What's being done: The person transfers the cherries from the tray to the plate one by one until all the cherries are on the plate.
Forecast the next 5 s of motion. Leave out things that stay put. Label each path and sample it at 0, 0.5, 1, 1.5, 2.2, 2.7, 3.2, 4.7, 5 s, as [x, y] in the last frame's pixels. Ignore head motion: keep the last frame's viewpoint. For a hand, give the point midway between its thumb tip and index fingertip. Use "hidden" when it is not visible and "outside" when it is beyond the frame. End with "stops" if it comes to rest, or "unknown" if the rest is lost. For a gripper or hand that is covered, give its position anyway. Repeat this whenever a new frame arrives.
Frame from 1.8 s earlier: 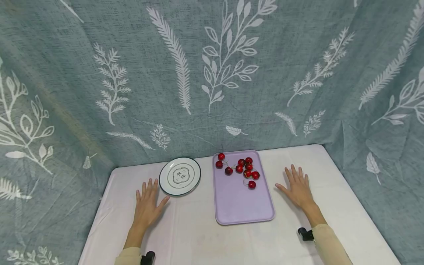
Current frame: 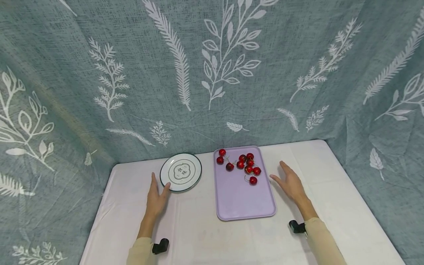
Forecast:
red cherry: [248, 169] [248, 169] [248, 169] [248, 169] [248, 169] [248, 169] [248, 171] [239, 168] [235, 164]
right hand: [266, 167] [262, 167] [254, 169] [248, 172] [244, 172] [244, 171] [245, 169] [238, 163] [234, 161]

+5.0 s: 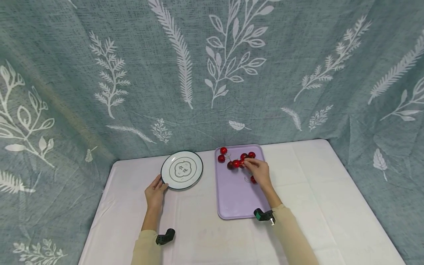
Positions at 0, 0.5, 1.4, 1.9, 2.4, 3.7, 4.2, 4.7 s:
red cherry: [237, 163] [225, 162] [197, 166] [182, 163] [178, 165] [170, 172] stops
right hand: [236, 160] [224, 159] [198, 163] [183, 161] [177, 163] [174, 164] [174, 157] [174, 156]

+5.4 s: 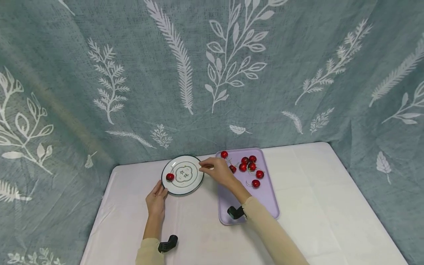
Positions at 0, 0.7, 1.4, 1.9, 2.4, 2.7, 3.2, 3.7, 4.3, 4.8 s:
red cherry: [256, 183] [256, 183] [256, 183] hidden hidden hidden [256, 187] [248, 186] [241, 182] [228, 184]
right hand: [192, 166] [221, 153] [232, 167] [235, 180] [238, 178] [238, 177] [240, 176] [240, 175] [237, 173] [227, 176]

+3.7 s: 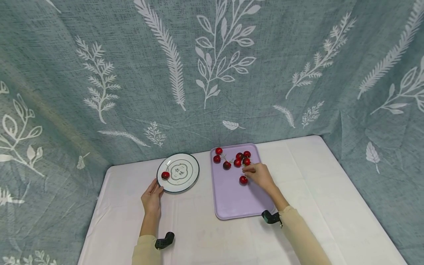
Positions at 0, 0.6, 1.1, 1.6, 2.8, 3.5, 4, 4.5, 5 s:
red cherry: [243, 180] [236, 177] [224, 179] [216, 179] [195, 177] [181, 174] [174, 178] [167, 176] [167, 175]
right hand: [234, 170] [232, 168] [222, 171] [215, 172] [194, 169] [179, 167] [171, 170] [166, 169] [167, 170]

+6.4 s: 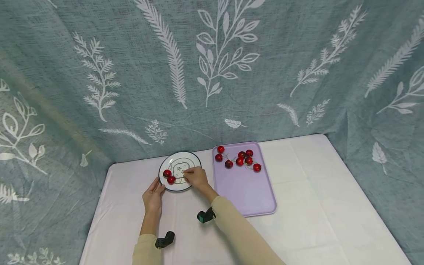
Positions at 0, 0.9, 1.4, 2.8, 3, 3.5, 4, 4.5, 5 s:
right hand: [177, 172] [184, 164] [188, 164] [214, 166] [220, 164] [232, 161] [236, 162] stops

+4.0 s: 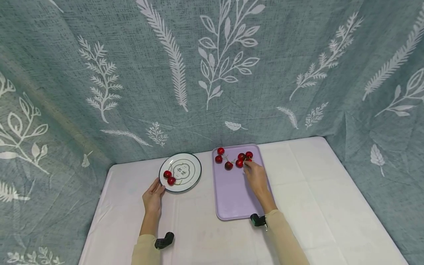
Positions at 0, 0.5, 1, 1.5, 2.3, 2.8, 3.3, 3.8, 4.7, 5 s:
red cherry: hidden hidden hidden hidden [235, 171] [225, 171] [218, 171] [213, 169] [195, 165] [190, 165]
right hand: [236, 164] [235, 167] [235, 167] [235, 166] [232, 164] [227, 165] [221, 166] [216, 163] [199, 161] [194, 161]

